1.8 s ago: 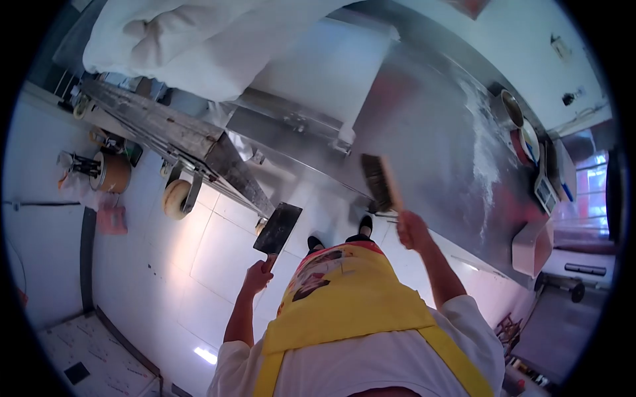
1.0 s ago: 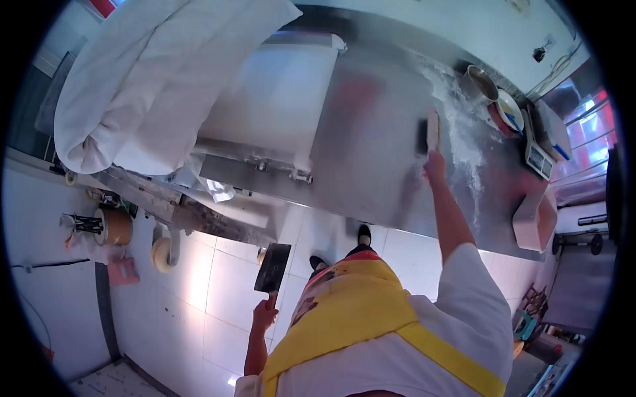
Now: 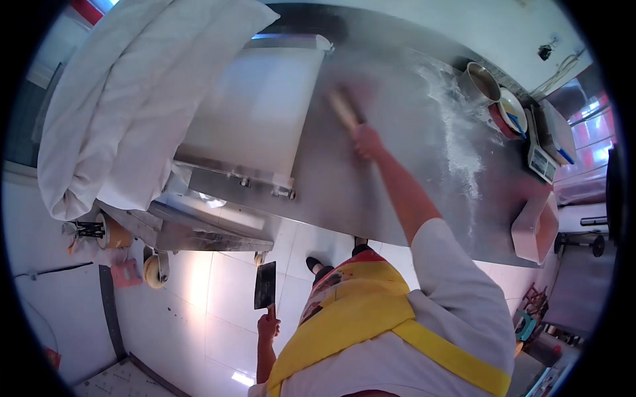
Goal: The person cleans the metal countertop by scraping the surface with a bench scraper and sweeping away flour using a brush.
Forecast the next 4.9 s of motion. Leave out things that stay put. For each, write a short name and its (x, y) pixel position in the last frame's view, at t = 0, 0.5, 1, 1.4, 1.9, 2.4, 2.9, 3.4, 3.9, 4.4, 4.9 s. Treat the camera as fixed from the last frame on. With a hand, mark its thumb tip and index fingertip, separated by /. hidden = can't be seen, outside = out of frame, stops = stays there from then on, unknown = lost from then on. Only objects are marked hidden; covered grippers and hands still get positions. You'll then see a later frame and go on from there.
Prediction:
wooden hand brush: (347, 110) (351, 198) (404, 222) (371, 181) (352, 165) (345, 167) stops
dark cleaver-style scraper with red-brown handle: (265, 286) (277, 266) (319, 208) (377, 159) (429, 180) (401, 191) (412, 218) (435, 183) (438, 170) (438, 163) (431, 156)
left hand: (279, 321)/(274, 320) (275, 330)/(269, 323) (305, 285)/(301, 277) (364, 243)/(358, 236) (403, 218)/(406, 206) (382, 198)/(380, 190) (396, 215)/(392, 213) (419, 180)/(416, 179) (419, 162)/(421, 155) (423, 148)/(426, 144) (418, 138)/(417, 135)
right hand: (355, 139)/(361, 143) (383, 224)/(387, 222) (429, 246)/(430, 246) (389, 206)/(393, 201) (436, 216)/(434, 201) (427, 214)/(420, 195) (439, 229)/(435, 210) (456, 202)/(454, 181) (452, 196)/(451, 176) (448, 192)/(450, 173) (445, 178)/(444, 160)

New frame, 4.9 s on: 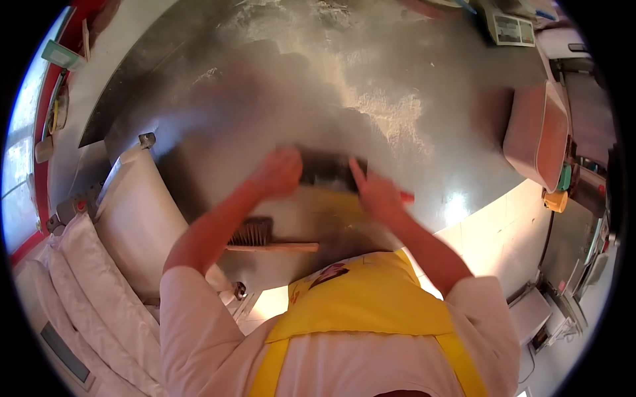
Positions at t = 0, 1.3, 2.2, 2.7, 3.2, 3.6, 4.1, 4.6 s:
dark cleaver-style scraper with red-brown handle: (331, 171) (367, 125) (352, 170) (393, 149) (420, 155) (383, 157) (338, 206) (324, 182)
left hand: (297, 165)/(294, 159) (335, 144)/(335, 136) (315, 149)/(319, 137) (359, 152)/(358, 148) (391, 164)/(389, 158) (352, 174)/(350, 165) (309, 186)/(307, 182) (298, 192)/(297, 187)
right hand: (368, 181)/(356, 154) (407, 147)/(393, 120) (388, 170)/(378, 144) (422, 170)/(417, 141) (444, 184)/(440, 157) (418, 179)/(408, 153) (381, 194)/(367, 174) (366, 196)/(354, 170)

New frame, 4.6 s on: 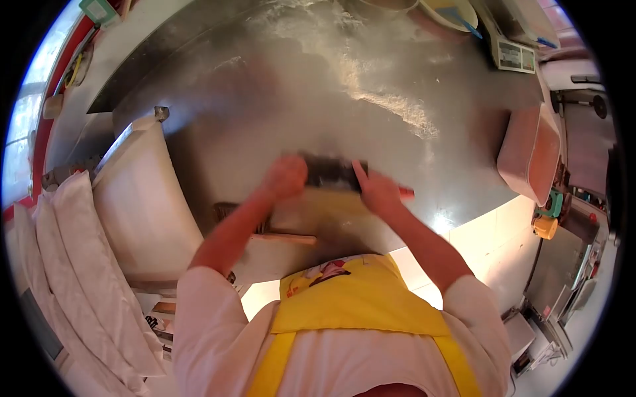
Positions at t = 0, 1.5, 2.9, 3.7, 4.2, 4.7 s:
wooden hand brush: (259, 229) (286, 221) (320, 146) (219, 72) (103, 125) (214, 44)
dark cleaver-style scraper with red-brown handle: (331, 174) (220, 212) (139, 234) (157, 210) (168, 211) (166, 210)
left hand: (305, 180)/(304, 175) (255, 279)/(257, 274) (199, 296)/(189, 294) (183, 270)/(175, 268) stops
right hand: (369, 192)/(359, 166) (326, 236)/(331, 243) (325, 180)/(328, 194) (248, 82)/(246, 96) (123, 108)/(122, 106) (245, 52)/(247, 56)

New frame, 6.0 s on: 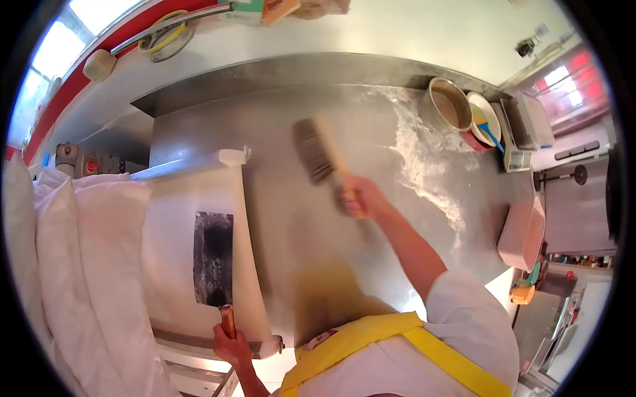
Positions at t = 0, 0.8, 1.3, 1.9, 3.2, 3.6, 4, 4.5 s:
wooden hand brush: (321, 155) (427, 186) (416, 208) (423, 232) (423, 232) (423, 232) (418, 230) (458, 219)
dark cleaver-style scraper with red-brown handle: (214, 259) (220, 253) (332, 276) (361, 267) stops
pink plastic flour tub: (523, 233) (523, 233) (523, 233) (522, 232) (254, 103) (243, 100) stops
left hand: (234, 331)/(227, 329) (255, 348)/(247, 346) (348, 344)/(343, 342) (414, 297)/(409, 289) (275, 127)/(270, 121) (296, 131)/(259, 132) (281, 131)/(263, 113) (376, 315)/(364, 309)
right hand: (359, 177)/(363, 188) (425, 226)/(423, 235) (442, 245)/(440, 250) (528, 254)/(527, 247) (425, 202)/(421, 185) (444, 241)/(450, 228) (437, 264)/(442, 261) (473, 249)/(470, 251)

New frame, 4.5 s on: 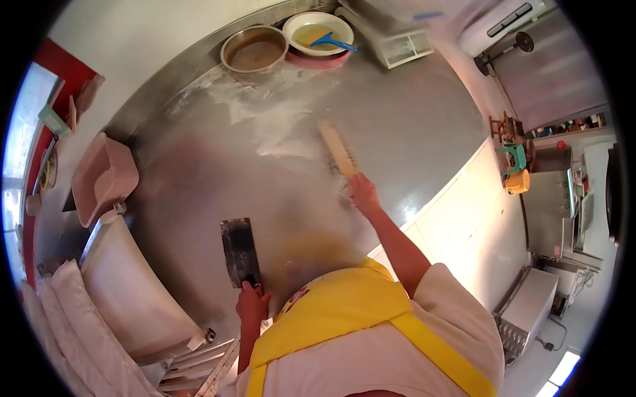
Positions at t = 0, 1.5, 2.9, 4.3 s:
wooden hand brush: (339, 152) (387, 128) (227, 85) (313, 125)
dark cleaver-style scraper with red-brown handle: (240, 253) (279, 224) stops
round metal sieve pan: (254, 55) (230, 79) (155, 204) (155, 204)
left hand: (265, 292)/(251, 289) (228, 109)/(229, 107) (200, 219)/(190, 217) (297, 253)/(281, 247)
right hand: (364, 178)/(364, 182) (402, 145)/(403, 152) (240, 71)/(248, 70) (339, 117)/(345, 119)

